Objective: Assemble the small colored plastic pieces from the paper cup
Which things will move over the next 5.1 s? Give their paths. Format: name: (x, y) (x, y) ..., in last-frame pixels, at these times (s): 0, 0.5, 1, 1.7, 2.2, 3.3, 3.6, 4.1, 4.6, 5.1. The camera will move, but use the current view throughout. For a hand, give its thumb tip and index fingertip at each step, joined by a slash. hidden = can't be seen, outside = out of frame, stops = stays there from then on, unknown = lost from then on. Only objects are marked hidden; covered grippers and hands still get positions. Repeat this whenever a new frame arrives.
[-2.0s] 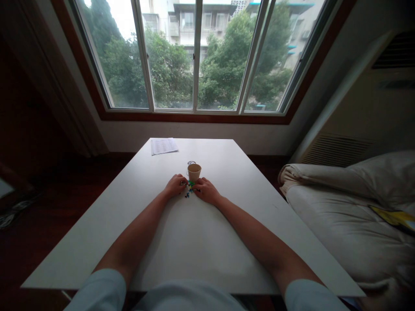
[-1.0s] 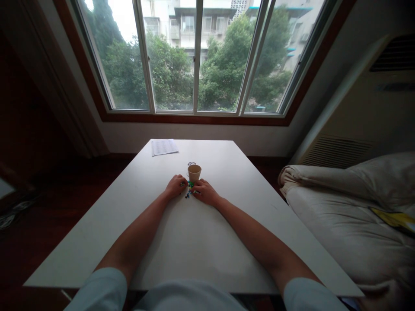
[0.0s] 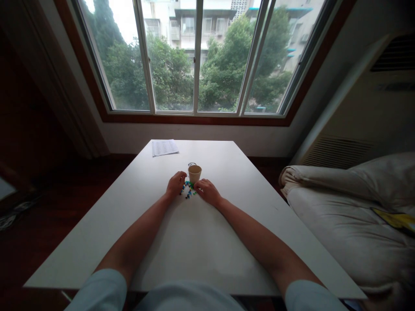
small colored plastic piece: (195, 186) (196, 185) (196, 185) (198, 181) (200, 170) hidden hidden hidden hidden hidden
left hand: (184, 177)/(187, 178) (185, 176)/(189, 175) (189, 178)/(192, 171) (189, 179)/(192, 171) (185, 181)/(187, 175) (187, 185)/(191, 185) (187, 185)/(193, 184) (187, 185)/(191, 185) stops
right hand: (196, 188)/(196, 190) (198, 186)/(196, 189) (198, 187)/(196, 188) (200, 184)/(196, 185) (200, 181)/(198, 170) (200, 184)/(197, 183) (200, 188)/(194, 186) (202, 187)/(197, 185) (201, 187)/(198, 186) (202, 185)/(200, 187)

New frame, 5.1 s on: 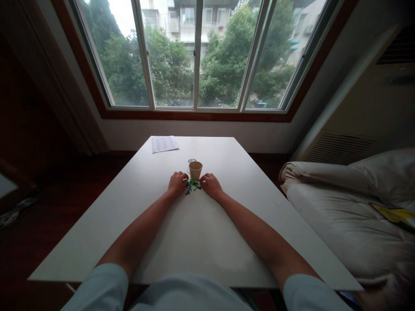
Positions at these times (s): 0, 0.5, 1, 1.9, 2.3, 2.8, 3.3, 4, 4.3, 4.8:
small colored plastic piece: (200, 181) (202, 179) (200, 177) (201, 169) (199, 166) hidden hidden hidden hidden hidden
small colored plastic piece: (187, 179) (187, 179) (187, 177) (188, 175) (186, 173) (188, 172) (191, 166) hidden hidden hidden
left hand: (186, 181)/(189, 180) (187, 180)/(188, 181) (186, 179)/(188, 180) (185, 176)/(189, 179) (184, 175)/(187, 177) (185, 173)/(188, 174) (189, 175)/(192, 167) (186, 175)/(190, 175) (188, 180)/(191, 181) (187, 181)/(190, 182)
right hand: (202, 182)/(201, 183) (204, 182)/(202, 182) (204, 180)/(200, 181) (202, 178)/(198, 168) (199, 179)/(198, 167) (204, 175)/(202, 167) (204, 175)/(202, 169) (204, 181)/(202, 181) stops

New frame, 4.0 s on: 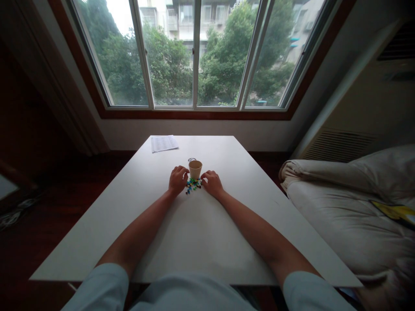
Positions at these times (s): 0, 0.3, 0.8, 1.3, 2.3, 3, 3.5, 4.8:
left hand: (186, 174)/(189, 174) (188, 179)/(191, 180) (186, 180)/(190, 181) (187, 182)/(190, 182) (186, 179)/(189, 178) (189, 181)/(190, 179) stops

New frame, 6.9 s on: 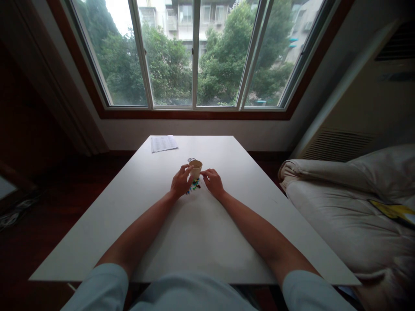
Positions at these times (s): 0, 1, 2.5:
left hand: (191, 176)/(194, 167) (181, 178)/(184, 177) (183, 179)/(182, 180)
right hand: (205, 176)/(200, 175) (200, 176)/(197, 167) (198, 183)/(195, 183)

